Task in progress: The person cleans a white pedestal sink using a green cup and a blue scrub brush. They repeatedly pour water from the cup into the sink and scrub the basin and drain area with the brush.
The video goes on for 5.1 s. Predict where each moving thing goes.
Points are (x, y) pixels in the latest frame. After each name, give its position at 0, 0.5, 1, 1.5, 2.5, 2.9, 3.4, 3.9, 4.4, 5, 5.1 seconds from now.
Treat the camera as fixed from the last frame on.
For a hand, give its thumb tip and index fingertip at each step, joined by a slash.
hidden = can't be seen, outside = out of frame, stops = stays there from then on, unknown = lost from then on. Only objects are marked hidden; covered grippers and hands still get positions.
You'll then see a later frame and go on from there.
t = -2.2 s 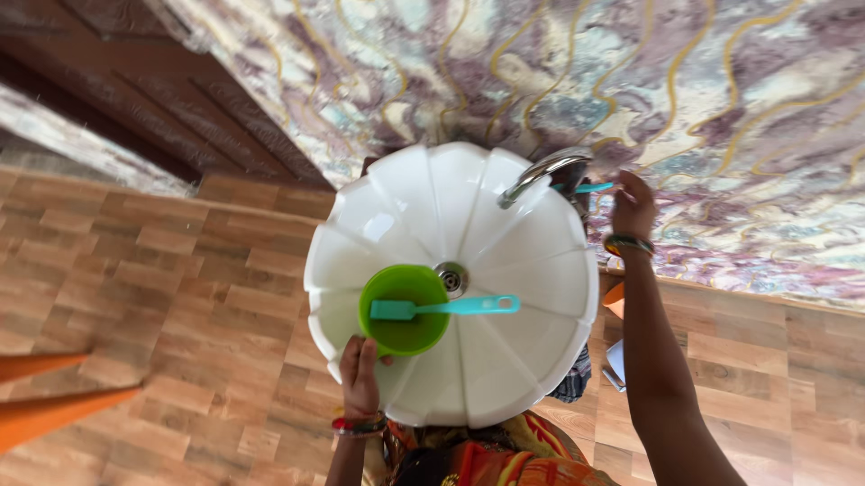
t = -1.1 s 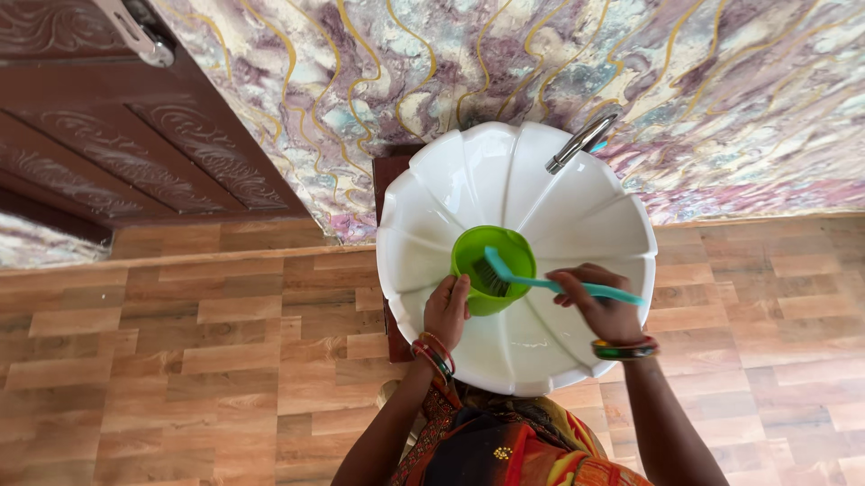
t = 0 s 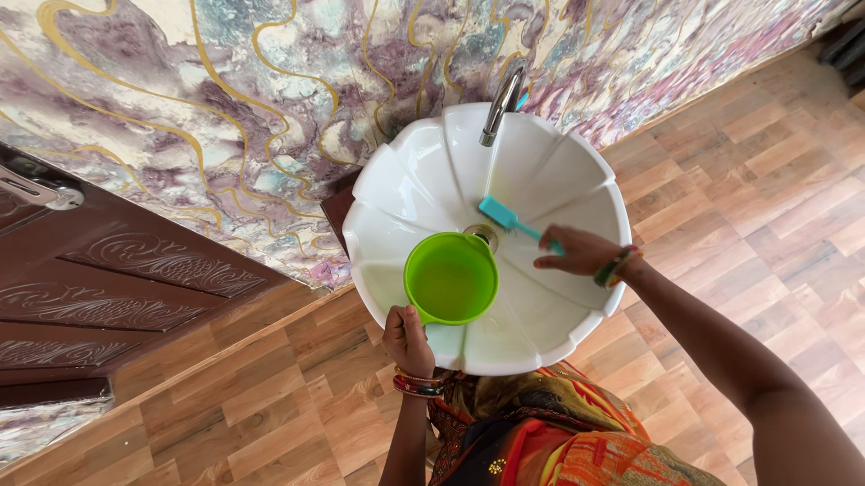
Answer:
green plastic cup: (450, 278) (451, 279) (455, 283) (460, 280) stops
blue scrub brush: (527, 231) (497, 210) (504, 178) (435, 248) (457, 219) (457, 224) (452, 213) (512, 234) (512, 241) (512, 229) (522, 183)
left hand: (406, 308)/(413, 331) (413, 311)/(414, 330) (416, 313)/(418, 332) (423, 311)/(426, 327) (431, 312)/(432, 333) stops
right hand: (541, 255)/(542, 245) (520, 223)/(491, 204) (506, 197)/(498, 182) (466, 248)/(444, 230) (475, 236)/(453, 207) (471, 235)/(458, 214) (472, 228)/(453, 213) (515, 239)/(497, 226) (513, 246)/(494, 225) (518, 237)/(506, 214) (521, 196)/(517, 169)

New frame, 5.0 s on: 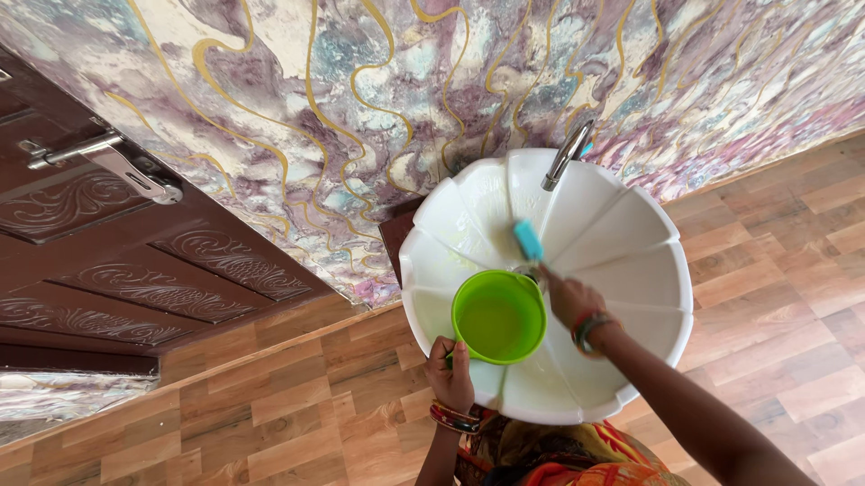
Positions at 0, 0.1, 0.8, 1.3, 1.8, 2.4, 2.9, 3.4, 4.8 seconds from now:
green plastic cup: (499, 316) (498, 318) (494, 314) (485, 313) (483, 315) (477, 318) (481, 319) (476, 333) (425, 443)
blue scrub brush: (547, 274) (563, 231) (534, 282) (575, 263) (607, 259) (674, 274) (602, 259) (623, 338) (542, 314)
left hand: (458, 340)/(457, 361) (458, 343)/(458, 363) (453, 338)/(455, 357) (446, 338)/(446, 358) (445, 340)/(444, 360) (439, 343)/(435, 361) (439, 344)/(438, 363) (436, 354)/(435, 381) outside
right hand: (553, 284)/(544, 260) (562, 244)/(560, 217) (531, 294)/(519, 271) (584, 278)/(561, 239) (605, 267)/(583, 249) (661, 274)/(639, 276) (597, 269)/(581, 266) (624, 345)/(605, 347) (541, 323)/(520, 299)

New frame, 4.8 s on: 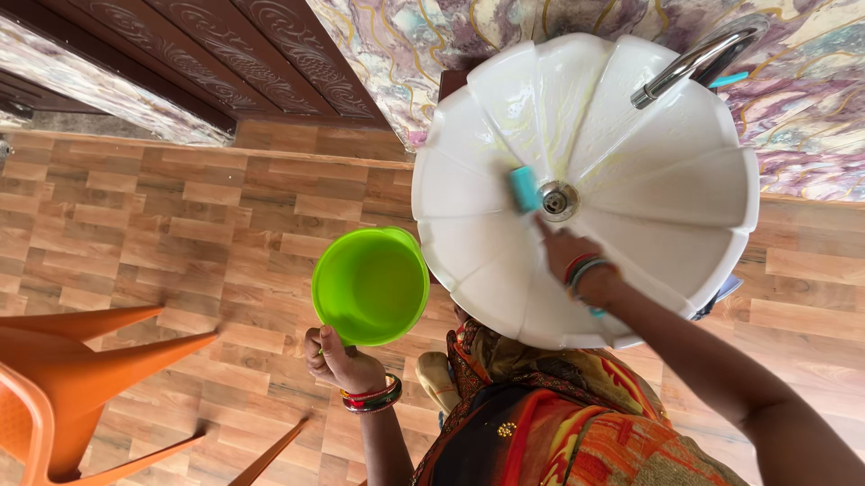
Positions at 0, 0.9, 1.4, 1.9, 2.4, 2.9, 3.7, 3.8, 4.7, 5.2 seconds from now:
green plastic cup: (370, 285) (406, 264) (399, 265) (384, 273) (386, 277) (390, 283) (395, 288) (399, 288) (399, 304) (391, 305)
blue scrub brush: (549, 238) (521, 235) (495, 250) (505, 236) (513, 225) (493, 188) (518, 159) (488, 187) (598, 190) (607, 180)
left hand: (321, 328)/(338, 352) (356, 287)/(359, 312) (350, 284)/(353, 313) (337, 301)/(346, 330) (341, 308)/(348, 334) (344, 310)/(354, 336) (354, 323)/(367, 346) (358, 323)/(371, 346) (358, 347)/(374, 370) (349, 351)/(363, 377)
right hand: (541, 245)/(535, 213) (529, 249)/(510, 219) (497, 264)/(460, 232) (504, 244)/(492, 206) (516, 232)/(503, 195) (515, 188)/(491, 158) (520, 164)/(509, 142) (489, 195)/(477, 165) (585, 204)/(556, 203) (604, 194)/(571, 198)

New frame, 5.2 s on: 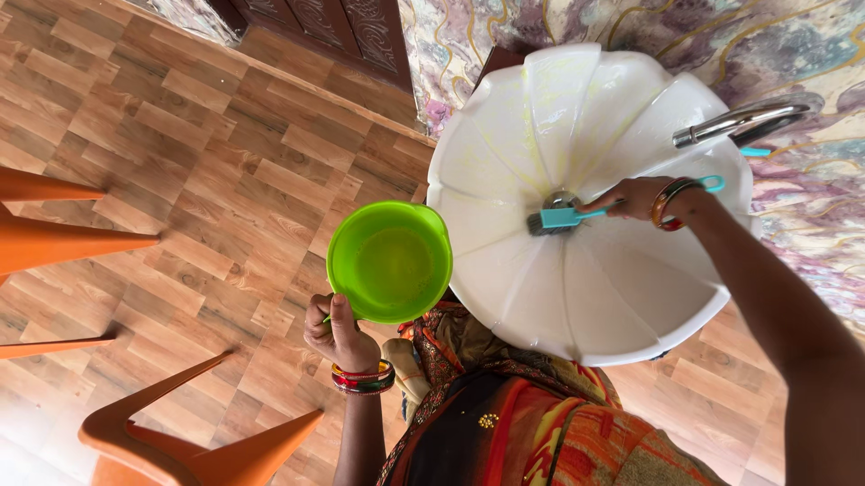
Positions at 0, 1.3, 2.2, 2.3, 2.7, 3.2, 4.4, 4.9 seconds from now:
green plastic cup: (389, 261) (382, 280) (389, 292) (388, 298) (398, 297) (408, 295) (402, 268) (407, 214)
blue scrub brush: (622, 205) (593, 276) (642, 257) (698, 260) (650, 241) (591, 201) (564, 197) (582, 223)
left hand: (334, 294)/(340, 325) (329, 316)/(336, 347) (337, 331)/(349, 331) (330, 335)/(339, 366) (338, 332)/(342, 363) (349, 327)/(350, 360) (338, 297)/(345, 330) (341, 229)/(341, 261)
right hand: (615, 217)/(581, 212) (578, 285)/(546, 281) (627, 274)/(602, 271) (676, 276)/(642, 276) (633, 258)/(604, 256) (573, 210)/(548, 205) (572, 220)/(560, 171) (580, 233)/(565, 202)

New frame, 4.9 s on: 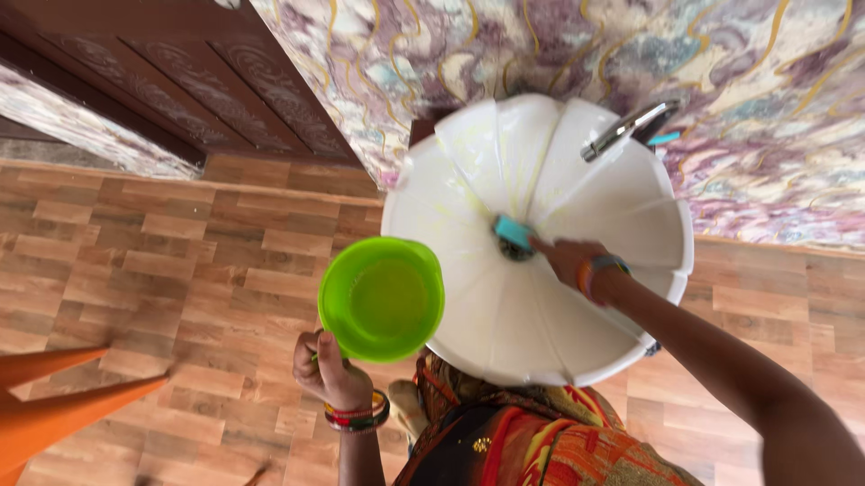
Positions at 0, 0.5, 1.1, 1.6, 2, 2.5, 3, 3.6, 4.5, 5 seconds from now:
green plastic cup: (381, 298) (362, 303) (351, 300) (346, 287) (355, 264) (474, 236) (492, 239) (487, 214) (461, 170) (457, 169)
blue scrub brush: (551, 252) (507, 250) (535, 268) (556, 279) (573, 298) (554, 290) (527, 261) (550, 269) (572, 264) (578, 239)
left hand: (323, 331)/(330, 360) (307, 335)/(315, 363) (293, 333)/(303, 363) (285, 308)/(290, 338) (290, 264)/(288, 287) (441, 217)/(425, 235) (462, 219)/(447, 233) (461, 199)/(473, 178) (425, 155)/(440, 131) (417, 149)/(426, 133)
right hand: (552, 263)/(530, 236) (507, 261)/(492, 228) (526, 267)/(519, 234) (545, 279)/(543, 243) (568, 313)/(585, 291) (575, 331)/(603, 316) (549, 295)/(561, 267) (554, 321)/(565, 293) (554, 287)/(562, 276) (575, 264)/(585, 251)

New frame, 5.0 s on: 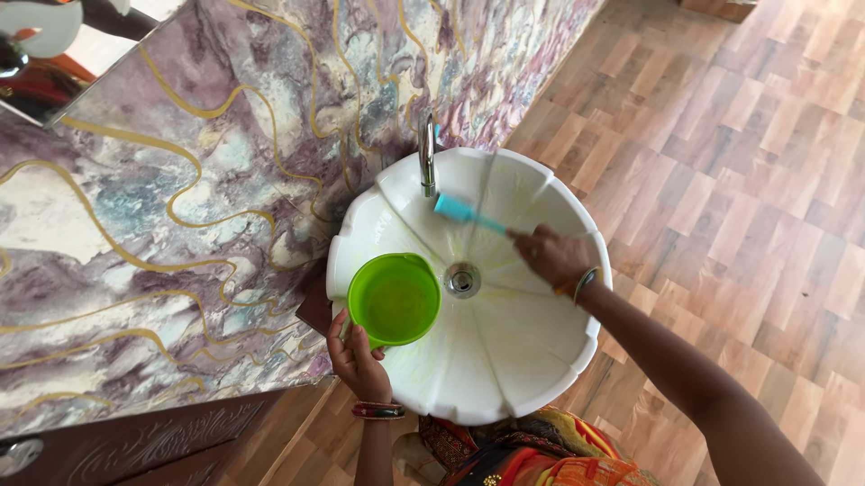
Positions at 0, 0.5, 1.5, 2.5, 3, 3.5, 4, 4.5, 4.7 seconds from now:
blue scrub brush: (501, 229) (492, 247) (494, 247) (495, 248) (483, 286) (477, 276) (489, 283) (482, 257) (474, 226)
left hand: (356, 326)/(346, 310) (338, 298)/(341, 293) (328, 288)/(331, 274) (335, 305)/(341, 298) (348, 321)/(334, 304) (365, 351)/(332, 343) (491, 363)/(486, 342) (507, 306)/(496, 306) (498, 285)/(486, 273)
right hand: (521, 242)/(513, 228) (517, 270)/(509, 252) (519, 268)/(510, 250) (522, 269)/(511, 246) (517, 294)/(496, 278) (498, 294)/(478, 275) (498, 313)/(488, 279) (480, 273)/(482, 232) (470, 243)/(472, 205)

